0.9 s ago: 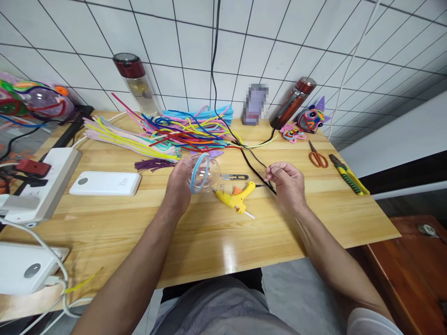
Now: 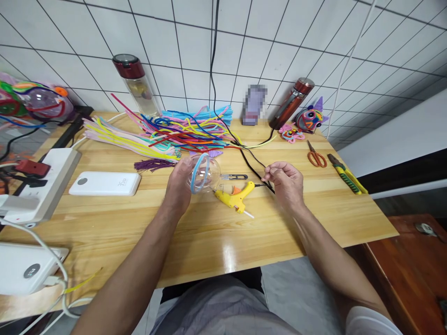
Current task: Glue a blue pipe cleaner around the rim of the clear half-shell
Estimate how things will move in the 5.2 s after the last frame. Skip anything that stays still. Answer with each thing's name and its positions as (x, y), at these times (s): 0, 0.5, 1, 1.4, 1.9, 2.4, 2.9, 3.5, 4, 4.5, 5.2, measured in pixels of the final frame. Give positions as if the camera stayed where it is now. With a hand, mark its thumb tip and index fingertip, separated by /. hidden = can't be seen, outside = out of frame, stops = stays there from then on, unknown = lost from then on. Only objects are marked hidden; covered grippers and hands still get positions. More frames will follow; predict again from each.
clear plastic shell with blue pipe cleaner rim: (205, 174) (205, 174) (204, 174) (205, 173) (203, 173) (196, 171) (194, 171) (202, 179) (204, 180) stops
yellow hot glue gun: (235, 199) (235, 199) (235, 199) (235, 199) (235, 199) (230, 199) (252, 181) (247, 179) (244, 185) stops
left hand: (189, 154)/(200, 157) (188, 154)/(200, 157) (189, 155)/(200, 157) (188, 154)/(200, 157) (186, 153)/(199, 156) (184, 152)/(192, 154) (180, 149)/(193, 155) (204, 161)/(205, 162) (207, 164)/(208, 163) stops
right hand: (268, 169)/(271, 168) (271, 165)/(275, 166) (271, 166)/(276, 165) (272, 167)/(275, 166) (261, 184)/(250, 183) (245, 192)/(228, 189) (250, 187)/(244, 179) (243, 186)/(239, 179) (241, 192)/(238, 187) (242, 191)/(240, 188) (243, 190)/(245, 190)

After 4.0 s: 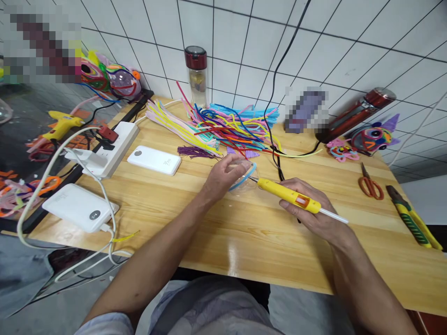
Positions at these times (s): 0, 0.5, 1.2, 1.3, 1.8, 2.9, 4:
yellow hot glue gun: (290, 195) (291, 196) (293, 196) (293, 196) (297, 192) (303, 189) (307, 184)
right hand: (279, 201)/(277, 195) (280, 200)/(279, 197) (283, 199)/(284, 200) (283, 199)/(285, 201) (286, 197)/(291, 201) (288, 194)/(295, 199) (306, 188)/(298, 180)

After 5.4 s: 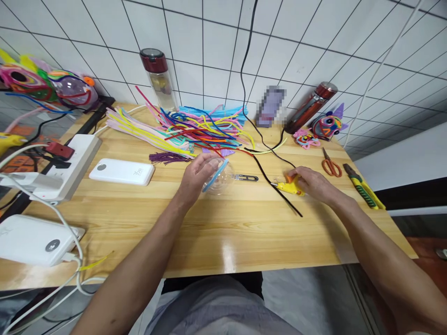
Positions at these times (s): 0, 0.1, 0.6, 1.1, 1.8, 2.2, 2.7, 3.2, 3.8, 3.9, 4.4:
clear plastic shell with blue pipe cleaner rim: (217, 177) (218, 177) (218, 177) (198, 160) (192, 158) (200, 164) (213, 164) (213, 165) (214, 168) (217, 169) (219, 182)
black pipe cleaner: (274, 186) (274, 186) (255, 186) (216, 96) (205, 115) (213, 118) stops
left hand: (219, 160)/(219, 158) (220, 161)/(219, 158) (216, 159)/(218, 155) (180, 140)/(189, 141) (171, 135)/(193, 140) (182, 143)/(197, 144) (200, 153)/(206, 143) (201, 156)/(207, 144) (193, 148)/(201, 145) (190, 146)/(193, 144) (193, 142)/(192, 153)
right hand: (297, 180)/(287, 180) (294, 177)/(288, 179) (273, 208)/(271, 213) (231, 134)/(237, 142) (231, 125)/(229, 117) (200, 180)/(210, 137) (209, 180)/(222, 141) (211, 181)/(223, 142) (214, 184)/(221, 146) (217, 185)/(225, 148) (219, 196)/(226, 163)

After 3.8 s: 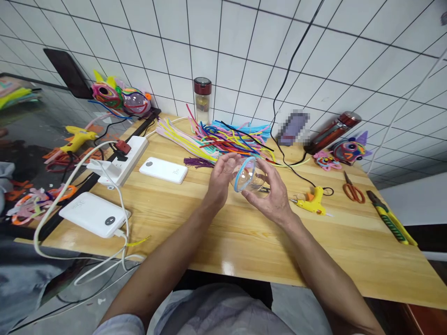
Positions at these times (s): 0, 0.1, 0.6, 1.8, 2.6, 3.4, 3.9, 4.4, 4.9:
clear plastic shell with blue pipe cleaner rim: (248, 176) (249, 177) (247, 189) (246, 192) (246, 192) (246, 192) (246, 192) (246, 192) (250, 194)
left hand: (234, 157)/(235, 155) (231, 155)/(229, 153) (230, 152)/(227, 161) (247, 164)/(233, 174) (251, 169)/(241, 178) (253, 172)/(241, 180) (239, 161)/(233, 166) (239, 177)/(240, 181) (245, 182)/(245, 192)
right hand: (242, 190)/(254, 158) (244, 191)/(257, 160) (244, 202)/(254, 173) (245, 167)/(239, 168) (256, 165)/(250, 169) (257, 167)/(252, 171) (289, 187)/(286, 186) (367, 224)/(347, 221) (253, 204)/(256, 182)

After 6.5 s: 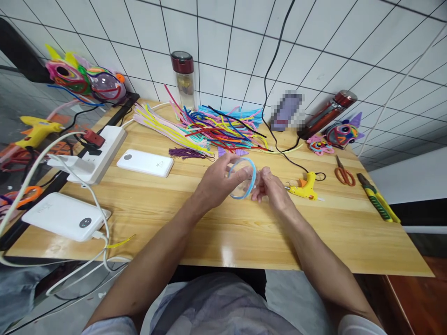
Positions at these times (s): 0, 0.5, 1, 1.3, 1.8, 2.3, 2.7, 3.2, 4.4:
clear plastic shell with blue pipe cleaner rim: (242, 178) (237, 174) (238, 173) (237, 176) (243, 177) (252, 173) (255, 175) (252, 176) (246, 183)
left hand: (249, 167)/(242, 163) (248, 166)/(236, 157) (249, 169)/(236, 157) (243, 158)/(237, 161) (244, 165)/(242, 159) (255, 191)/(252, 147) (249, 180)/(253, 147) (249, 173)/(255, 159) (245, 168)/(246, 162)
right hand: (264, 164)/(250, 184) (253, 184)/(255, 187) (254, 186)/(254, 189) (252, 182)/(253, 174) (256, 180)/(255, 164) (268, 177)/(250, 159) (254, 197)/(266, 159) (247, 199)/(266, 160) (241, 202)/(253, 175)

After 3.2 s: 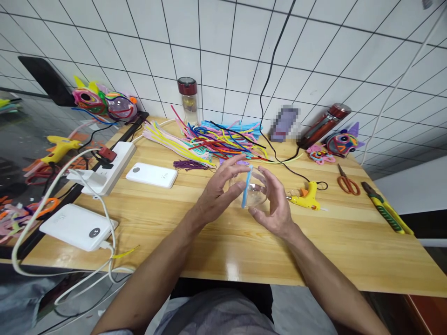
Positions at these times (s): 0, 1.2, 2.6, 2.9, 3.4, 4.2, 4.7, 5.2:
clear plastic shell with blue pipe cleaner rim: (249, 187) (242, 193) (247, 191) (248, 191) (251, 190) (246, 187) (237, 189) (233, 184)
left hand: (247, 184)/(253, 171) (243, 180)/(245, 173) (246, 183)/(247, 169) (245, 184)/(249, 168) (247, 192)/(253, 165) (243, 178)/(245, 164) (238, 174)/(241, 172) (231, 166)/(237, 171)
right hand: (247, 209)/(264, 171) (241, 212)/(251, 186) (242, 208)/(260, 177) (244, 208)/(260, 176) (247, 208)/(262, 173) (243, 202)/(253, 168) (310, 195)/(295, 188) (314, 195)/(296, 192)

